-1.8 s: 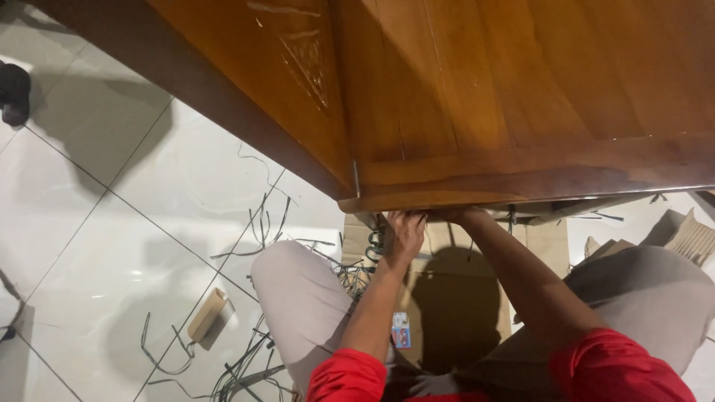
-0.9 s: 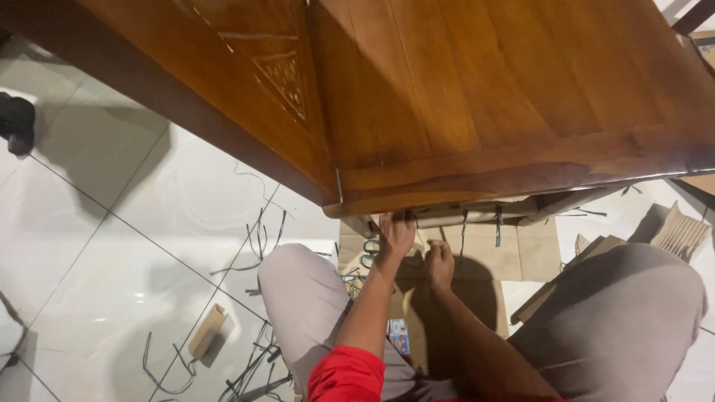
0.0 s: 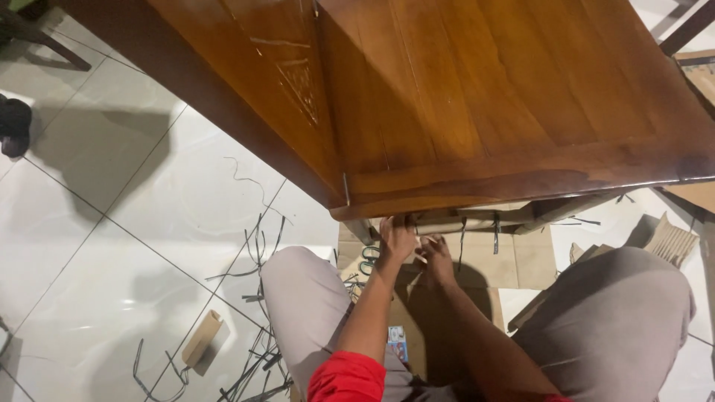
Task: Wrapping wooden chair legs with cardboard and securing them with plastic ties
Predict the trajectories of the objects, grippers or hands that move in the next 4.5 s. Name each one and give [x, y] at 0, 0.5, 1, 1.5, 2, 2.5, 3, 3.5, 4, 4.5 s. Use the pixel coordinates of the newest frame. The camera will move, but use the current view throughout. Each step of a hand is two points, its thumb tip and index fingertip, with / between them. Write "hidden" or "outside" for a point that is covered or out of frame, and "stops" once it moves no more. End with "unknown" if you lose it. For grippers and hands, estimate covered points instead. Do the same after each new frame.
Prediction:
left hand: [414, 217]/[414, 216] [415, 217]/[414, 209] [415, 216]/[415, 216] [415, 234]/[411, 236] [422, 246]/[420, 247] [418, 246]/[417, 247] [417, 249]/[419, 245] [409, 219]/[413, 219] [411, 223]/[413, 222] [414, 221]/[414, 220]
right hand: [425, 242]/[427, 237] [419, 244]/[416, 233] [416, 246]/[416, 255] [418, 253]/[413, 259] [422, 249]/[419, 254] [423, 252]/[421, 256] [419, 229]/[421, 235] [418, 230]/[416, 229] [421, 225]/[422, 230] [419, 228]/[421, 225]

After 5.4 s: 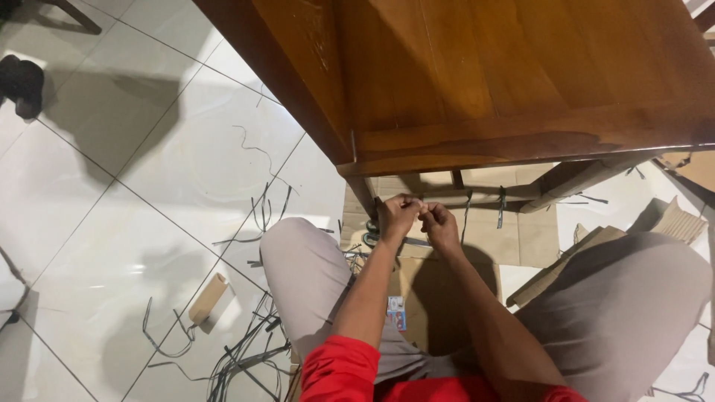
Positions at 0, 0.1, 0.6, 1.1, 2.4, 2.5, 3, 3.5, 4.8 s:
left hand: [422, 206]/[420, 210] [420, 206]/[419, 209] [413, 196]/[413, 199] [417, 191]/[417, 190] [418, 198]/[419, 197] stops

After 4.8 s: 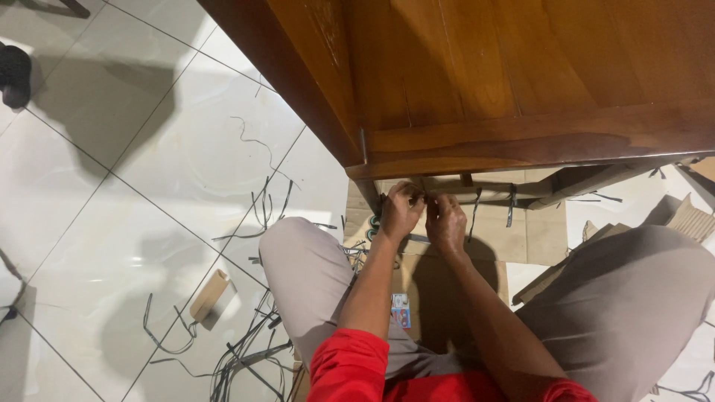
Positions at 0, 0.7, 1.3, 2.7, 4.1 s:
right hand: [432, 202]/[430, 199] [429, 203]/[430, 202] [430, 201]/[432, 201] [429, 199]/[432, 201] [431, 221]/[427, 215]

